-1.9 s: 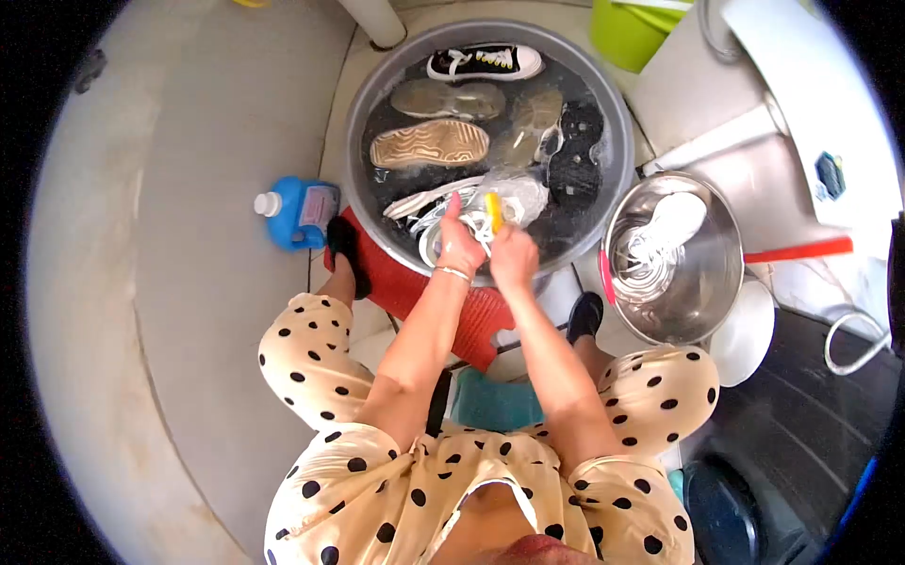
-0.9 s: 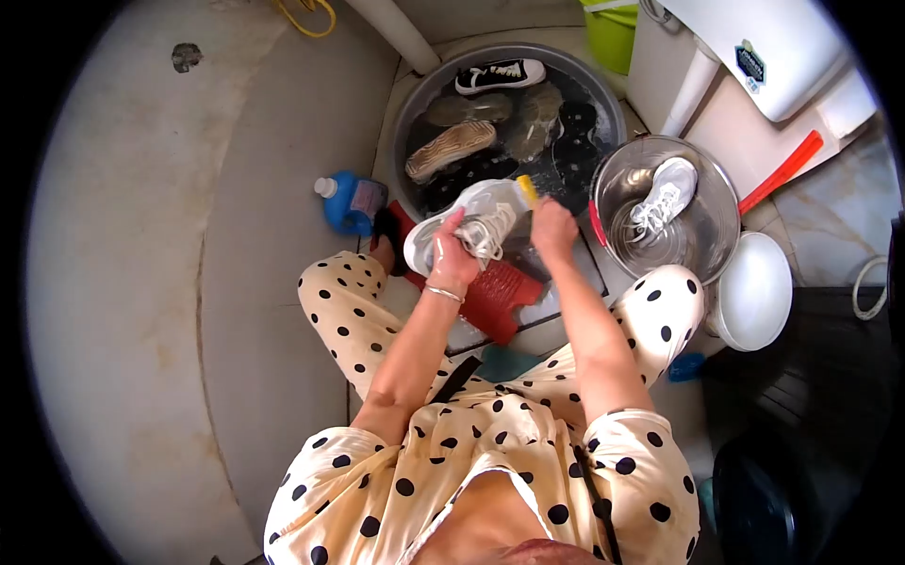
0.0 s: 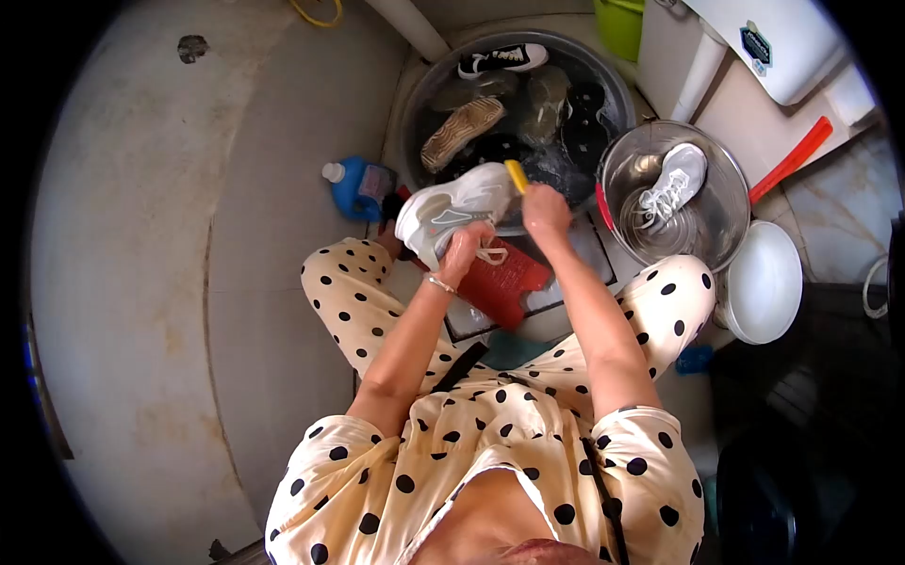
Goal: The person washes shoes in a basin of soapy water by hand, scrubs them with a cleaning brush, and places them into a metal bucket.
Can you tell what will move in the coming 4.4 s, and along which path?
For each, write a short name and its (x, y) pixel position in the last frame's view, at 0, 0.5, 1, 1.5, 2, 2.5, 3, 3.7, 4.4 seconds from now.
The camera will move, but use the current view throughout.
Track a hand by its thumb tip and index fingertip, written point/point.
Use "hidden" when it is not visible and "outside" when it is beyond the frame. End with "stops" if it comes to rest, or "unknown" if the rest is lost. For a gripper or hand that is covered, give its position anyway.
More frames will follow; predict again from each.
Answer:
white and gray sneaker: (455, 208) (446, 214) (462, 196) (467, 197) (470, 199) (487, 202) (485, 202) (476, 209) (469, 198)
yellow and red scrub brush: (520, 181) (470, 191) (479, 185) (484, 186) (529, 162) (532, 138) (494, 164) (522, 162) (493, 183)
left hand: (483, 235)/(489, 235) (488, 226)/(485, 225) (464, 210)/(473, 205) (441, 190)/(460, 179) (438, 198)/(457, 186) (464, 211)/(477, 200) (484, 233)/(485, 223) (472, 237)/(477, 225) (467, 227)/(475, 211)
right hand: (534, 183)/(531, 198) (489, 198)/(495, 206) (497, 191)/(501, 203) (502, 195)/(505, 204) (545, 162)/(545, 178) (548, 142)/(539, 166) (517, 166)/(531, 168) (542, 176)/(545, 180) (516, 200)/(518, 199)

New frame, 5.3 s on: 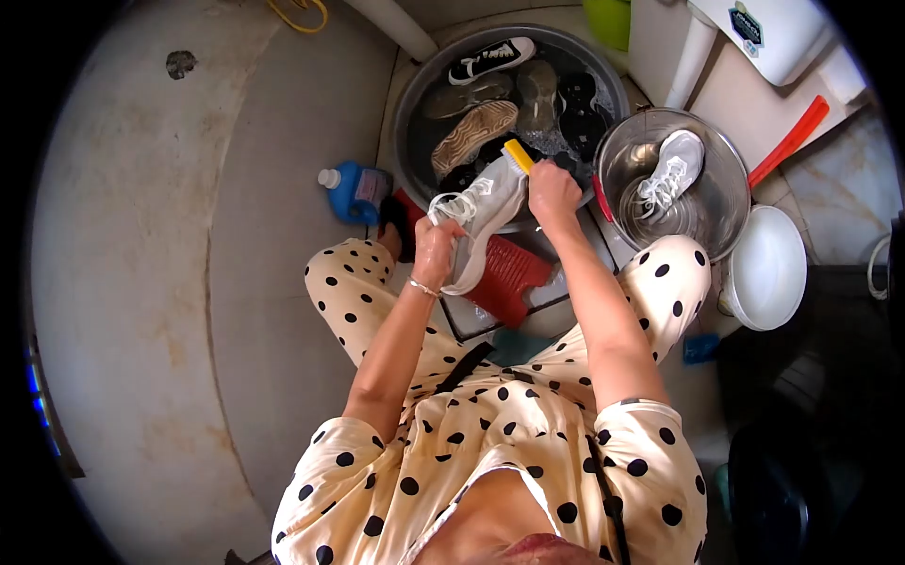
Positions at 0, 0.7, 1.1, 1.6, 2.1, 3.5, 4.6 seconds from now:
white and gray sneaker: (479, 215) (469, 192) (470, 199) (466, 214) (487, 210) (477, 216) (473, 206)
yellow and red scrub brush: (522, 160) (480, 182) (472, 189) (504, 172) (542, 191) (475, 205) (491, 183)
left hand: (457, 227)/(460, 225) (426, 166)/(451, 164) (419, 170)/(457, 170) (467, 219)/(474, 214) (477, 206)/(482, 205) (483, 229)/(488, 228) (482, 226)/(483, 236)
right hand: (542, 172)/(543, 178) (499, 181)/(506, 195) (490, 195)/(501, 207) (518, 183)/(525, 196) (548, 194)/(555, 207) (487, 213)/(495, 221) (499, 183)/(508, 192)

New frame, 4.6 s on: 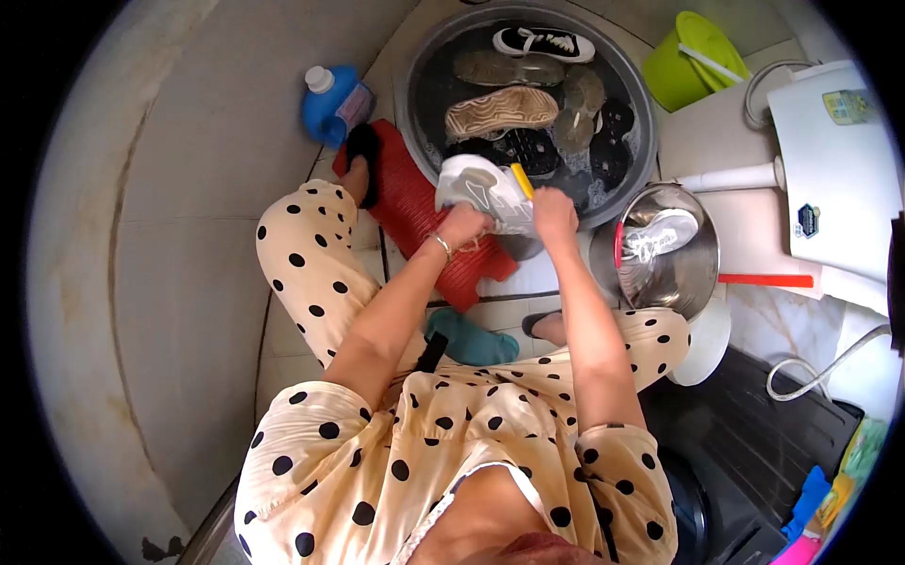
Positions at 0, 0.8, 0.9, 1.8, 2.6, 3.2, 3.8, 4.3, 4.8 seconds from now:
white and gray sneaker: (486, 195) (486, 275) (491, 262) (486, 188) (541, 227) (518, 207) (523, 208) (525, 207) (518, 206)
yellow and red scrub brush: (525, 184) (517, 205) (537, 195) (487, 237) (542, 210) (559, 210) (563, 204) (559, 204) (567, 199)
left hand: (491, 222)/(483, 231) (499, 192)/(500, 215) (535, 226)/(510, 232) (475, 238)/(473, 229) (510, 275)/(503, 256) (477, 215)/(476, 211) (494, 215)/(490, 212) (499, 204)/(497, 200) (498, 210)/(502, 204)
right hand: (538, 191)/(537, 201) (537, 213)/(538, 229) (560, 203)/(557, 216) (502, 247)/(494, 257) (560, 228)/(557, 236) (569, 224)/(562, 230) (575, 215)/(564, 222) (571, 217)/(560, 224) (576, 210)/(565, 217)

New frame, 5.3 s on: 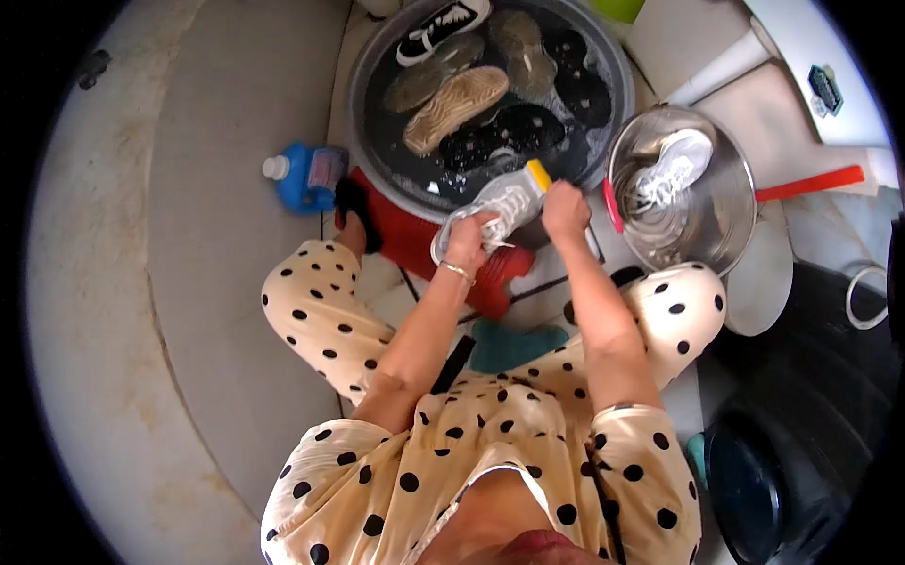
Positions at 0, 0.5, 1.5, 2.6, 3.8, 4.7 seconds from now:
white and gray sneaker: (492, 212) (478, 199) (448, 217) (521, 149) (495, 152) (523, 148)
yellow and red scrub brush: (542, 179) (510, 178) (471, 197) (562, 141) (508, 142) (550, 154)
left hand: (493, 213)/(497, 206) (478, 211)/(482, 203) (475, 242)/(479, 235) (508, 147)/(513, 150) (469, 141)/(470, 139) (501, 128)/(507, 129)
right hand: (554, 191)/(552, 198) (527, 195)/(531, 206) (502, 212)/(509, 218) (574, 130)/(556, 151) (525, 126)/(531, 136) (540, 150)/(517, 150)

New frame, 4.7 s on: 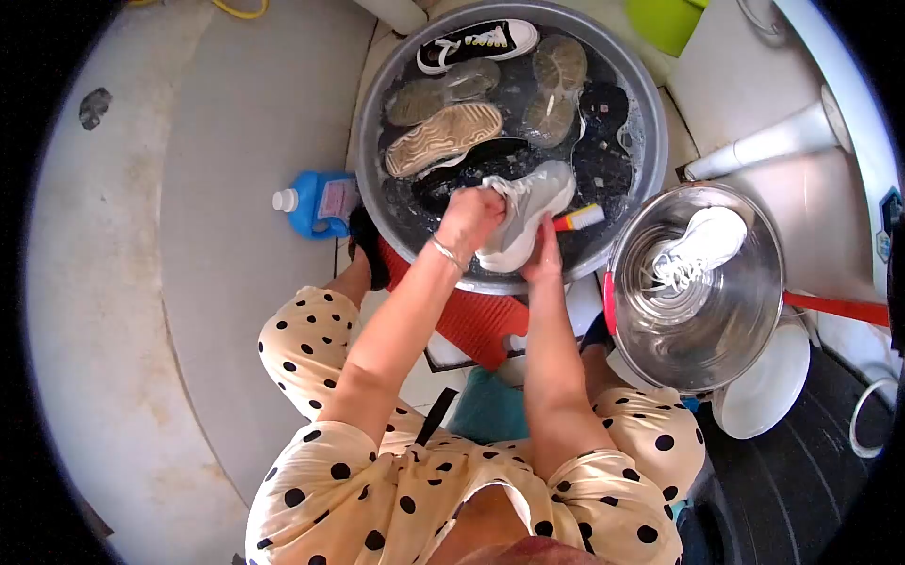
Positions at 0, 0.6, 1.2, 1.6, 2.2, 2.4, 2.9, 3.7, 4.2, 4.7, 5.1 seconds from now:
white and gray sneaker: (525, 213) (524, 215) (515, 204) (513, 213) (511, 218) (512, 225) stops
left hand: (497, 195)/(504, 196) (503, 209)/(505, 201) (481, 202)/(485, 209) (487, 220)/(490, 219) (500, 223)/(511, 214) (512, 236)/(516, 233) (530, 215)/(531, 210) (523, 225)/(526, 214) (525, 215)/(528, 203) stops
right hand: (546, 214)/(522, 209) (546, 209)/(520, 203) (528, 198)/(530, 207) (521, 195)/(544, 193) (534, 211)/(509, 205) (529, 218)/(506, 213) (531, 219)/(508, 217) (536, 217)/(516, 217) stops

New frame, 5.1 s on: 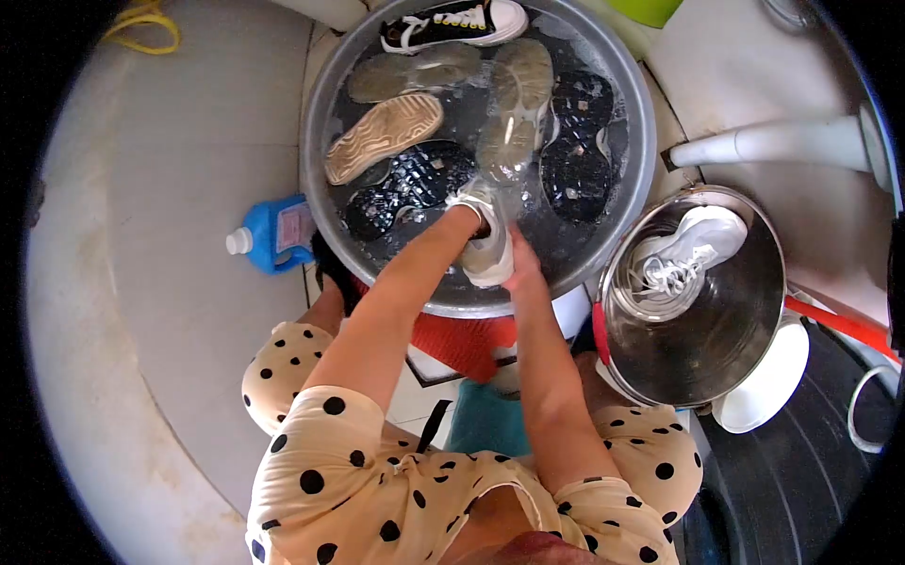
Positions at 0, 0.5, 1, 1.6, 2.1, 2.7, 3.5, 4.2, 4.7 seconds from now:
white and gray sneaker: (486, 234) (486, 231) (485, 232) (485, 230) (487, 232) (486, 231) (489, 197) (480, 198) (432, 185)
left hand: (501, 221)/(501, 205) (501, 218)/(502, 202) (499, 223)/(501, 208) (492, 226)/(495, 213) (492, 225)/(496, 213) (493, 221)/(497, 210) (452, 205)/(471, 195) (448, 192)/(452, 194) (368, 217)/(402, 201)
right hand: (509, 219)/(489, 216) (506, 214)/(485, 213) (506, 214)/(484, 214) (505, 214)/(486, 215) (508, 211)/(488, 212) (504, 210)/(485, 209) (506, 203)/(511, 198) (497, 199)/(489, 196) (442, 192)/(458, 147)

